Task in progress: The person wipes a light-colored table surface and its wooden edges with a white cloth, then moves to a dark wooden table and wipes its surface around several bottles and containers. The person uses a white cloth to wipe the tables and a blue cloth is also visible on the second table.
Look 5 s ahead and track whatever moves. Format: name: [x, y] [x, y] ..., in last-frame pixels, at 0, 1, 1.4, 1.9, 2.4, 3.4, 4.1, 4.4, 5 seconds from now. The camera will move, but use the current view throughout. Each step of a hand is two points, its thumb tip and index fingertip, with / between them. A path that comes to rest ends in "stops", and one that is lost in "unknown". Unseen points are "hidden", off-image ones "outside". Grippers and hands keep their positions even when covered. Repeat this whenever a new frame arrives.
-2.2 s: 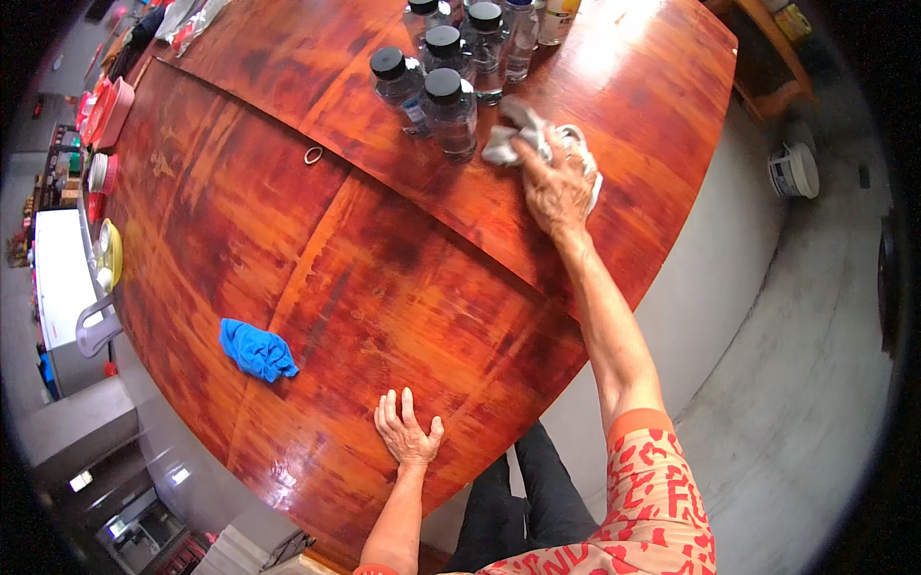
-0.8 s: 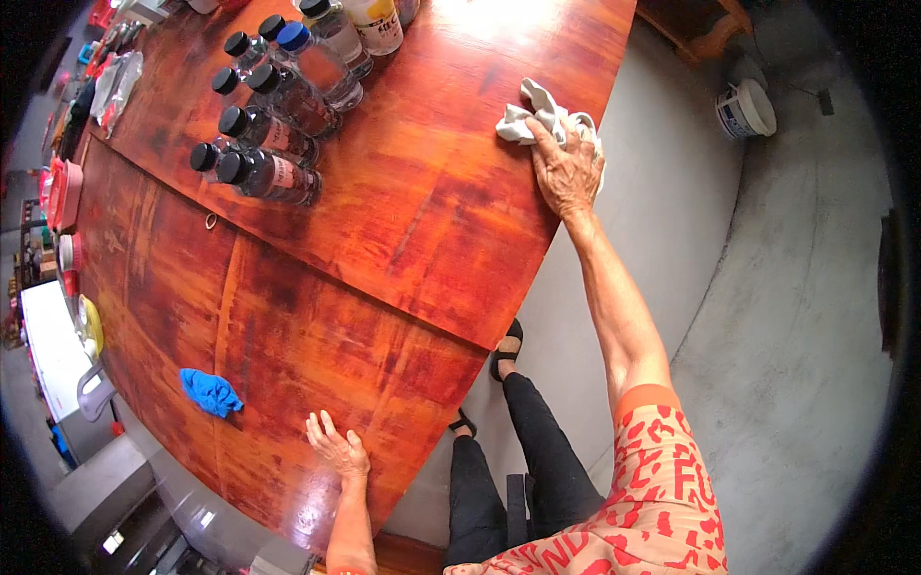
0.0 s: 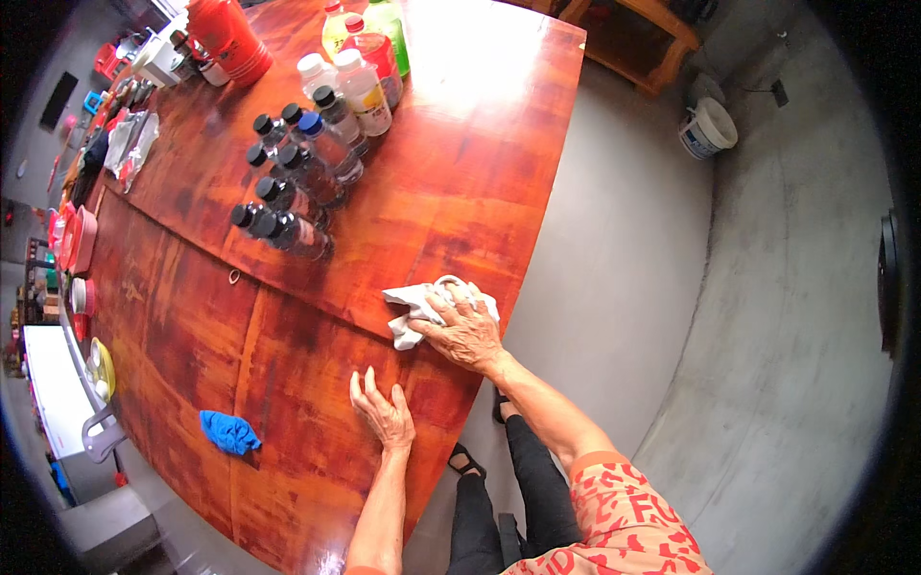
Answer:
white cloth: [439, 308] [405, 188] [411, 269] [429, 177] [449, 104] [484, 224] [541, 106] [538, 119] [506, 202]
left hand: [396, 388]/[367, 370] [417, 309]/[384, 302] [422, 306]/[379, 298] [426, 313]/[397, 296] [424, 324]/[394, 308] [423, 313]/[392, 296] [423, 325]/[389, 309] [422, 321]/[390, 303] [420, 310]/[394, 291]
right hand: [430, 332]/[416, 322] [391, 218]/[377, 199] [412, 303]/[397, 295] [420, 204]/[406, 192] [438, 125]/[426, 110] [473, 251]/[460, 232] [528, 124]/[524, 106] [525, 138]/[524, 118] [492, 232]/[486, 205]

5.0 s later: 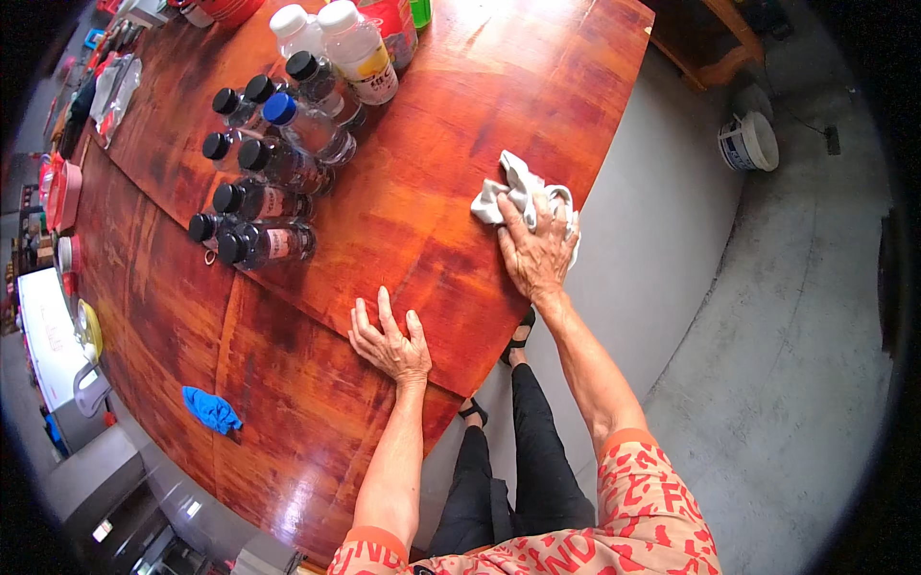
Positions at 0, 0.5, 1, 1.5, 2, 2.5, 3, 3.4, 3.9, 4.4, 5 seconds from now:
white cloth: [527, 203] [507, 278] [559, 129] [525, 153] [470, 172] [470, 94] [426, 250] [485, 273] [514, 237] [421, 265] [469, 101]
right hand: [503, 234]/[502, 203] [538, 245]/[524, 220] [612, 120]/[590, 73] [542, 128]/[555, 101] [454, 197]/[443, 151] [448, 104]/[450, 65] [411, 274]/[402, 235] [481, 286]/[463, 262] [495, 251]/[490, 215] [412, 281]/[390, 254] [461, 118]/[443, 85]

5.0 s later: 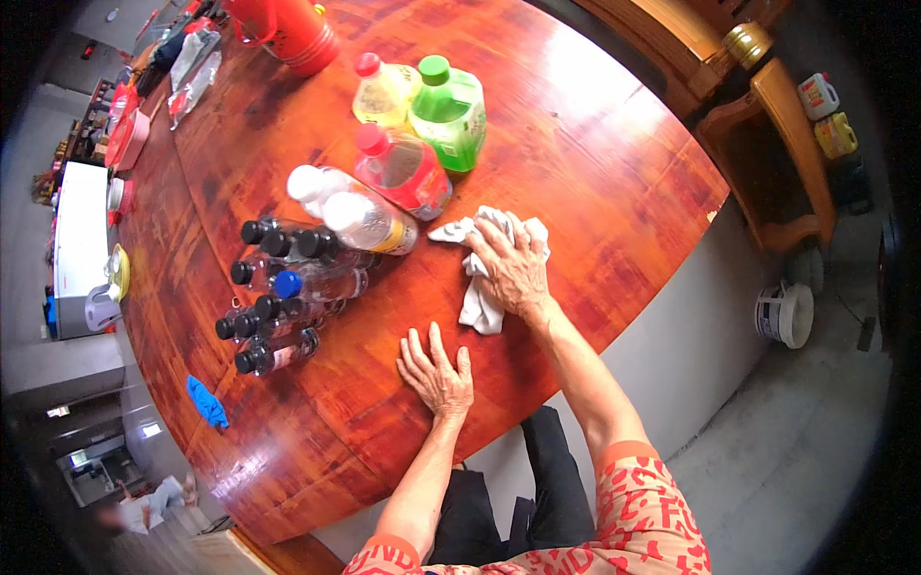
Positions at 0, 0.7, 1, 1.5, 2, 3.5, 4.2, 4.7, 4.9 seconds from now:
white cloth: [492, 259] [503, 294] [532, 284] [598, 191] [536, 328] [652, 214] [616, 259] [605, 240] [612, 206]
right hand: [480, 272]/[472, 236] [471, 325]/[482, 274] [511, 304]/[516, 261] [575, 199]/[588, 164] [515, 350]/[521, 311] [630, 220]/[657, 189] [595, 264]/[609, 243] [584, 248]/[593, 221] [589, 213]/[600, 184]

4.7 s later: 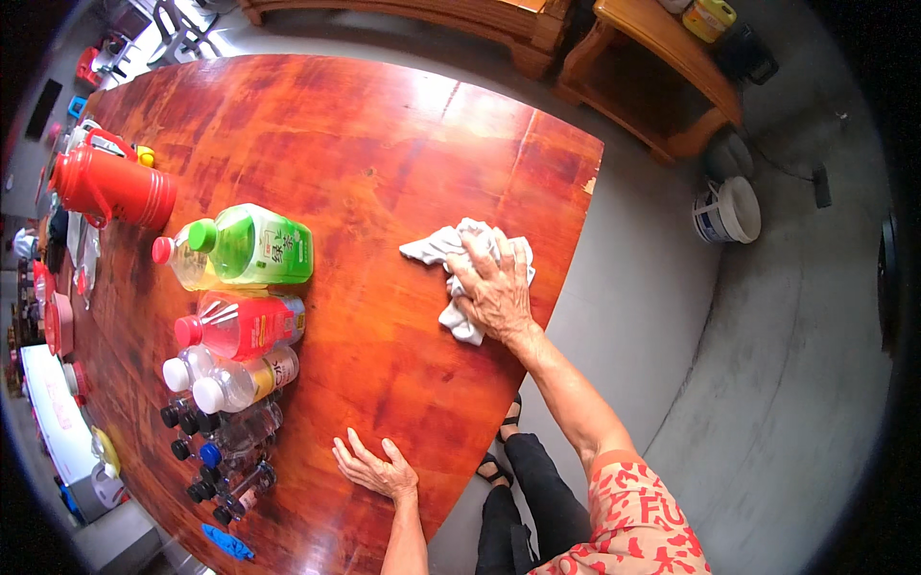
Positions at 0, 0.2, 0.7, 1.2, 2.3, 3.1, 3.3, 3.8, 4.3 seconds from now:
white cloth: [473, 273] [466, 234] [452, 301] [446, 291] [525, 218] [566, 154] [554, 171] [515, 153] [513, 180]
right hand: [456, 292]/[451, 262] [446, 253]/[442, 219] [439, 334]/[428, 300] [427, 327]/[423, 287] [510, 237]/[506, 207] [552, 166]/[551, 136] [543, 200]/[536, 161] [504, 172]/[498, 141] [505, 195]/[499, 176]

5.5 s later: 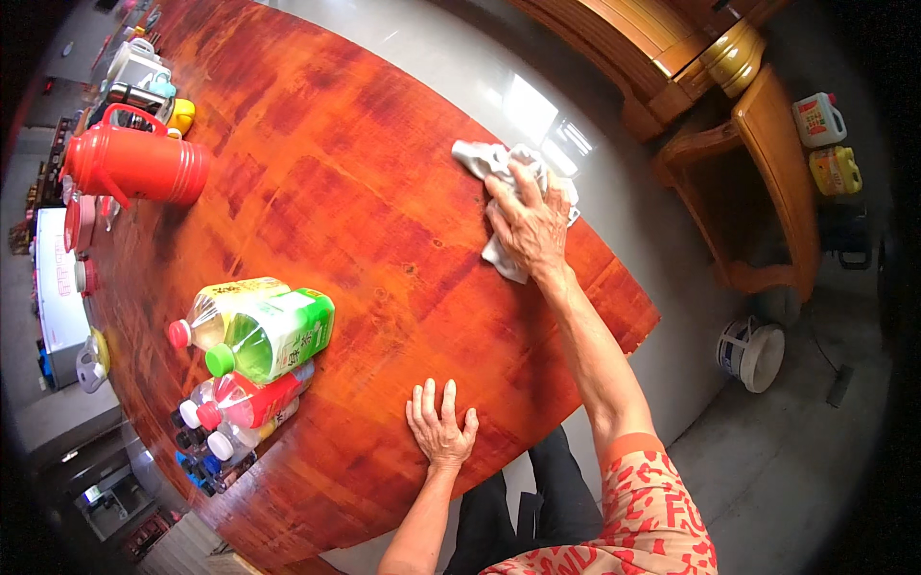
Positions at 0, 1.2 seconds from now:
white cloth: [518, 198] [472, 169]
right hand: [492, 211]/[491, 184] [448, 175]/[443, 153]

